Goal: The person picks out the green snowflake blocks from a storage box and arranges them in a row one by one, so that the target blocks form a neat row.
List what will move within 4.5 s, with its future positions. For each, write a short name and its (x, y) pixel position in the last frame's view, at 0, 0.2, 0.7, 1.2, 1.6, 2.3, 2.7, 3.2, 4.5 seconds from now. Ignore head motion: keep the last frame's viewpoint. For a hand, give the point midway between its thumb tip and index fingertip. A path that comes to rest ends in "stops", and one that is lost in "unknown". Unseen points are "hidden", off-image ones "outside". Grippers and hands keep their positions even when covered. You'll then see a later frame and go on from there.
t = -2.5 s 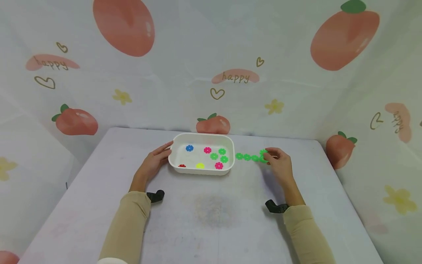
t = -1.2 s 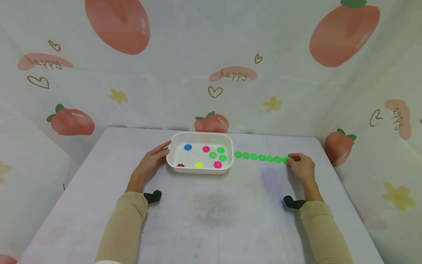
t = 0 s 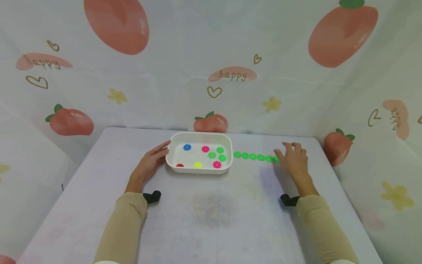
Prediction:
green snowflake block: (212, 155) (212, 155) (212, 155) (212, 155) (212, 155) (212, 155) (212, 155) hidden (197, 153)
right hand: (280, 147) (275, 145) (263, 143) (249, 142) (238, 141) unknown

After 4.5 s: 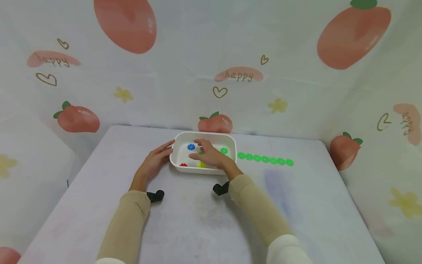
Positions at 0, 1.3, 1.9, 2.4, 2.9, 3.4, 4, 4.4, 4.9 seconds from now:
green snowflake block: (201, 153) (197, 156) (196, 153) (198, 146) (206, 144) (217, 142) (233, 144) (242, 145) (258, 148)
right hand: (190, 149) (193, 156) (192, 156) (193, 147) (202, 142) (214, 140) (232, 141) (241, 142) (257, 145)

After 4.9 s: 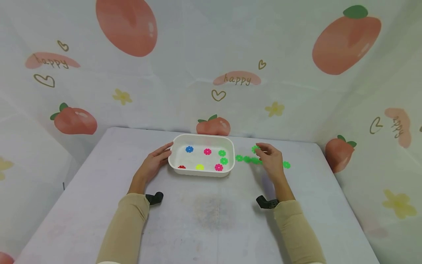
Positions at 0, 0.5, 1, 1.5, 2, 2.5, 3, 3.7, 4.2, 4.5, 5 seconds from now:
green snowflake block: (256, 150) (271, 154) (287, 158) (295, 163) (295, 164) hidden hidden (295, 166) stops
right hand: (255, 147) (272, 152) (289, 157) (298, 162) (297, 164) (295, 157) (282, 149) (262, 145) (248, 144) (238, 143) unknown

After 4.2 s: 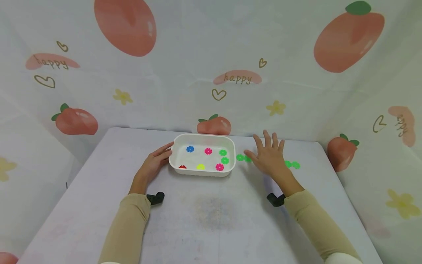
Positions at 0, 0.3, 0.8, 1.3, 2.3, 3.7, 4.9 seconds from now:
green snowflake block: (223, 153) (223, 153) (223, 153) hidden hidden (202, 155) (203, 158)
right hand: (249, 144) (238, 143) unknown

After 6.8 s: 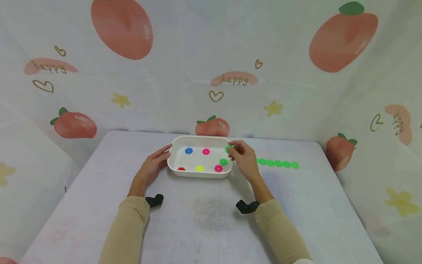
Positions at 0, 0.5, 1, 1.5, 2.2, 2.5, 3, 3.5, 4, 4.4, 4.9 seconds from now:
green snowflake block: (229, 149) (243, 152) (260, 156) (277, 158) (300, 161) (304, 164) (304, 165) (302, 166) hidden hidden hidden
right hand: (226, 146) (242, 149) (260, 154) (278, 156) (303, 159) (308, 163) (307, 164) (306, 165) (297, 154) (286, 150) (277, 145)

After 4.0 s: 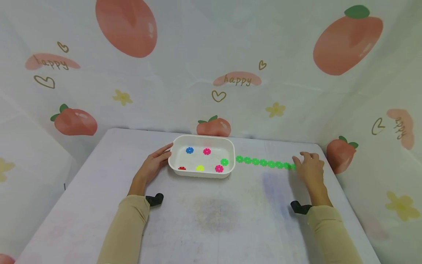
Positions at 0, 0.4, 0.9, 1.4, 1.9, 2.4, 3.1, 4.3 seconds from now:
right hand: (298, 156) (288, 151) (279, 147) (266, 143) (248, 140) unknown

